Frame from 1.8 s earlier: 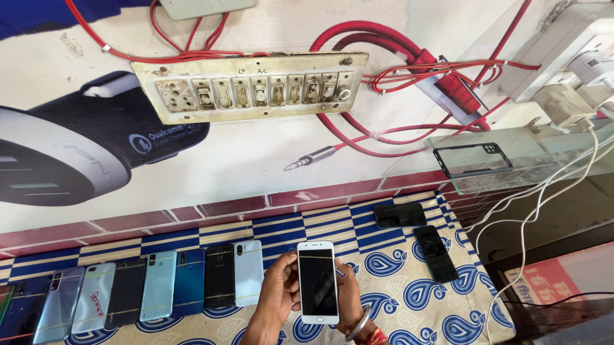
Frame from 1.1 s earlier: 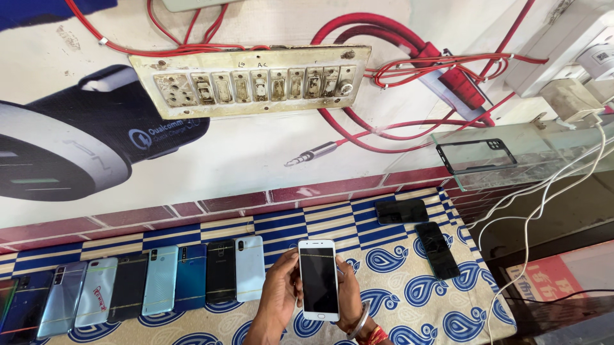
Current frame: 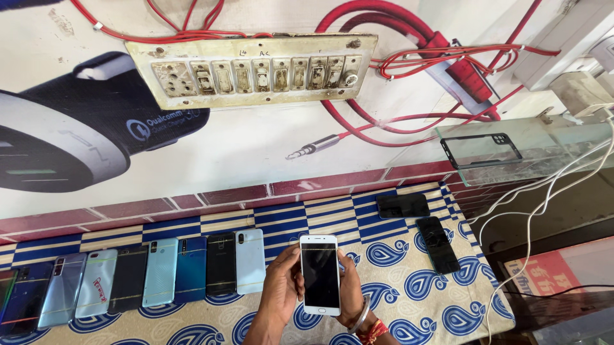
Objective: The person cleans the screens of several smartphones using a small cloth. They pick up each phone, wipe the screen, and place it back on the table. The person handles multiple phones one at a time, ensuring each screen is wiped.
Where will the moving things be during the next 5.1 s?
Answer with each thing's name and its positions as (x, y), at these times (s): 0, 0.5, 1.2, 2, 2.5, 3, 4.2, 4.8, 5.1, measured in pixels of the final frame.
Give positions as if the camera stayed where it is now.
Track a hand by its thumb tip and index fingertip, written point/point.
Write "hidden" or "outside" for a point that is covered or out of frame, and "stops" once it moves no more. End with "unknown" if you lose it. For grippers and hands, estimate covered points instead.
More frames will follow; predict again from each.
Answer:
yellow rubber band: hidden hidden hidden hidden hidden hidden (293, 271) (290, 257) (296, 255)
left hand: (296, 251)/(306, 249) (300, 251)/(308, 246) (300, 253)/(305, 245) (301, 252)/(307, 246) (297, 254)/(302, 252) (301, 252)/(306, 251) (291, 276)/(287, 262) (286, 262)/(286, 257) (297, 262)/(291, 250)
right hand: (341, 251)/(308, 267) (344, 251)/(310, 263) (341, 250)/(307, 261) (342, 251)/(311, 261) (341, 252)/(312, 261) (342, 250)/(311, 258) (322, 283)/(326, 259) (318, 265)/(319, 258) (331, 253)/(322, 259)

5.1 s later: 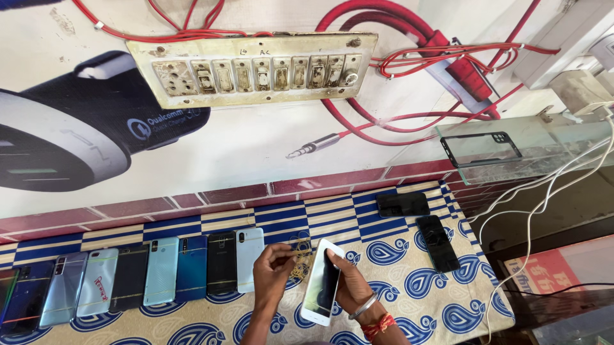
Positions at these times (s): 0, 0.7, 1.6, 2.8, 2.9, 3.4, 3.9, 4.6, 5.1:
white smartphone: (323, 282) (320, 293) (322, 285) (309, 269) (308, 269) (310, 270) (311, 264) (296, 258) (309, 259)
yellow rubber band: (296, 254) hidden (322, 311) (313, 292) (313, 292) (319, 294) hidden hidden (314, 283)
left hand: (297, 261)/(292, 249) (303, 263)/(305, 266) (300, 254)/(305, 241) (294, 232)/(297, 238) (294, 233)/(297, 241) (294, 235)/(293, 245) (296, 234)/(292, 245) (298, 236)/(289, 253) (295, 239)/(288, 218)
right hand: (331, 251)/(322, 257) (319, 260)/(309, 267) (324, 251)/(314, 258) (322, 248)/(291, 259) (331, 239)/(287, 258) (321, 242)/(291, 266) (311, 245)/(301, 267) (300, 249)/(298, 247) (324, 233)/(292, 250)

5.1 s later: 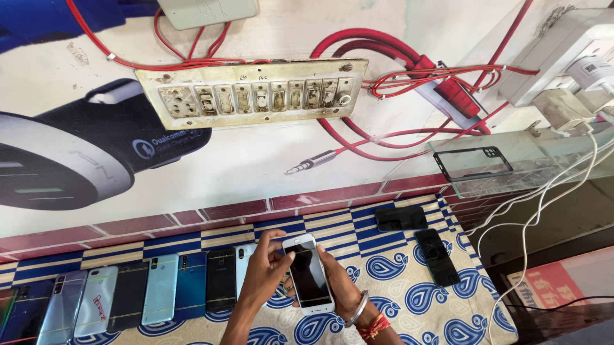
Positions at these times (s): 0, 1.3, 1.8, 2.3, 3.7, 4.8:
white smartphone: (308, 274) (313, 272) (318, 268) (320, 268) (316, 271) (313, 276)
left hand: (294, 254)/(287, 233) (298, 256)/(294, 252) (264, 241)/(261, 265) (260, 249)/(262, 228) (310, 241)/(301, 233) (310, 239)/(307, 247)
right hand: (322, 247)/(291, 264) (326, 241)/(296, 261) (336, 238)/(298, 256) (337, 239)/(302, 256) (329, 248)/(302, 264) (323, 258)/(300, 278)

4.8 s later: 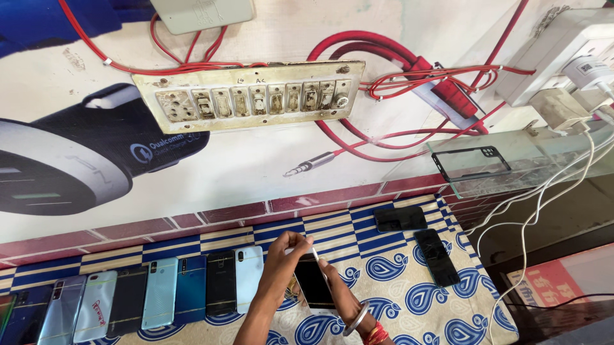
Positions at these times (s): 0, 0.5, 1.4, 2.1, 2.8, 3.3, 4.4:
left hand: (310, 241)/(306, 249) (311, 248)/(315, 246) (297, 256)/(309, 251) (296, 253)/(299, 277) (297, 256)/(307, 265) (297, 253)/(302, 273) (296, 255)/(304, 267)
right hand: (323, 260)/(300, 280) (327, 257)/(298, 275) (345, 252)/(310, 261) (345, 254)/(313, 265) (345, 256)/(313, 264) (342, 255)/(312, 265) (343, 253)/(307, 268)

